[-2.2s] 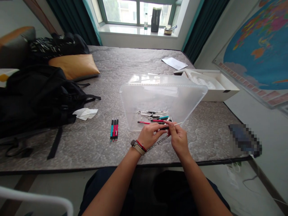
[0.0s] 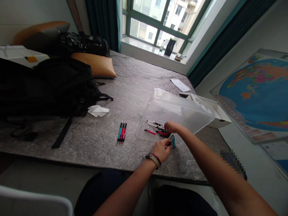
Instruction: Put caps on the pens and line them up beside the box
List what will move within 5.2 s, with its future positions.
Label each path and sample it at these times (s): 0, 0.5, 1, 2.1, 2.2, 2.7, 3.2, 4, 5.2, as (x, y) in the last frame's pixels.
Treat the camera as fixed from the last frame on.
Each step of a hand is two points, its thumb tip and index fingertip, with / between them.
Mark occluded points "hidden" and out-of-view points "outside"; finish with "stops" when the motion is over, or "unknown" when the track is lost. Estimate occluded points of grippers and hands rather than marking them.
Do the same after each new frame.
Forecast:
black-grip pen with refill: (169, 143) (169, 144) (172, 147) (176, 161) (176, 161) (176, 162) (175, 162) (174, 157) (160, 138)
left hand: (172, 147)/(172, 145) (172, 147)/(172, 145) (173, 150)/(174, 149) (174, 162)/(176, 160) (174, 162)/(176, 160) (174, 162)/(177, 161) (173, 162)/(176, 160) (174, 159)/(176, 157) (164, 140)/(164, 138)
right hand: (168, 133)/(166, 131) (174, 122)/(175, 122) (171, 133)/(168, 131) (157, 128)/(156, 126) (157, 128)/(156, 126) (159, 128)/(159, 126) (155, 122)/(160, 125) (155, 123)/(155, 124) (169, 142)/(169, 138)

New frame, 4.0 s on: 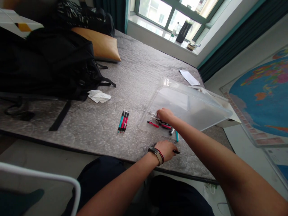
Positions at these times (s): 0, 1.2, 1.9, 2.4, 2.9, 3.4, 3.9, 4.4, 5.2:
black-grip pen with refill: (176, 152) (163, 132) (165, 130) (165, 130) stops
left hand: (176, 154)/(178, 152) (168, 134)/(168, 132) (171, 134)/(169, 130) (171, 135)/(169, 131) (171, 137)/(169, 133) (170, 136)/(168, 132) (170, 135)/(168, 131) (171, 137)/(170, 133) (170, 136)/(169, 133)
right hand: (159, 115)/(159, 116) (173, 136)/(173, 133) (175, 135)/(172, 134) (173, 134)/(170, 134) (174, 132)/(170, 143) (172, 135)/(169, 136) (174, 135)/(171, 134) (176, 134)/(170, 141) (175, 134)/(170, 141)

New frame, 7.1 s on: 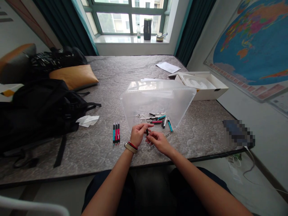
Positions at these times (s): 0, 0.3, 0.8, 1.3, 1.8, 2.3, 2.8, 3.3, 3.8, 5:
black-grip pen with refill: (147, 131) (146, 130) (147, 131) (149, 134) (139, 154) (135, 159) (140, 136) (143, 132) (147, 135) (148, 137)
left hand: (149, 124)/(153, 126) (142, 120)/(144, 117) (146, 123)/(148, 124) (150, 136)/(151, 132) (142, 160)/(141, 155) (137, 164)/(138, 158) (141, 139)/(142, 138) (143, 134)/(143, 133) (147, 138)/(145, 136) (148, 140)/(146, 138)
right hand: (148, 136)/(148, 139) (148, 137)/(147, 139) (148, 137)/(147, 139) (149, 138)/(149, 139) (153, 158)/(152, 145) (153, 180)/(152, 148) (149, 184)/(151, 147) (158, 123)/(159, 123) (152, 115)/(149, 115) (154, 117)/(155, 117)

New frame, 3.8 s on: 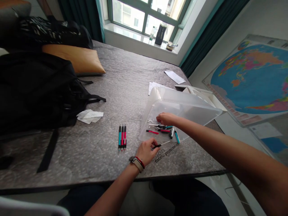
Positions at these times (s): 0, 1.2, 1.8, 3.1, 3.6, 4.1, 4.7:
right hand: (162, 123)/(159, 123) (165, 126)/(164, 125) (164, 126)/(163, 126) (176, 130)/(174, 130) (178, 130)/(175, 130) (173, 127)/(170, 127) (170, 130)/(168, 128)

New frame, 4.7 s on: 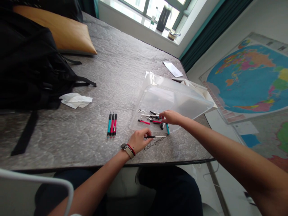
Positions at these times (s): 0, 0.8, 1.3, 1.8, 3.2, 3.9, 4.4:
black-grip pen with refill: (153, 137) (154, 139) (153, 138) (152, 135) (152, 138) (146, 136) (145, 135)
white pen barrel: hidden hidden hidden (176, 131) (165, 133) (163, 129) (151, 134)
left hand: (153, 139)/(151, 138) (154, 141)/(152, 139) (153, 140)/(152, 138) (152, 138)/(150, 136) (153, 141)/(157, 138) (148, 139)/(148, 141) (152, 135)/(154, 132)
right hand: (162, 121)/(160, 119) (153, 115)/(151, 114) (147, 114)/(147, 114) (177, 132)/(175, 131) (165, 134)/(163, 131) (169, 127)/(171, 124) (154, 127)/(150, 129)

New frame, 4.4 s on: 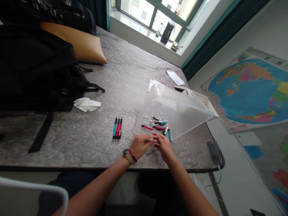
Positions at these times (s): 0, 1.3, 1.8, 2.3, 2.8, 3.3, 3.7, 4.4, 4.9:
left hand: (156, 141)/(157, 138) (153, 138)/(151, 142) (154, 141)/(154, 142) (154, 142)/(154, 142) (155, 143)/(153, 142) (155, 142)/(153, 142) (155, 142)/(152, 142) (154, 142)/(154, 143) (151, 143)/(156, 142)
right hand: (157, 132)/(153, 134) (155, 135)/(153, 135) (154, 136)/(153, 136) (155, 137)/(154, 137) (154, 125)/(154, 125) (151, 121)/(149, 121) (153, 121)/(151, 120) (155, 140)/(152, 138) (154, 145)/(152, 142)

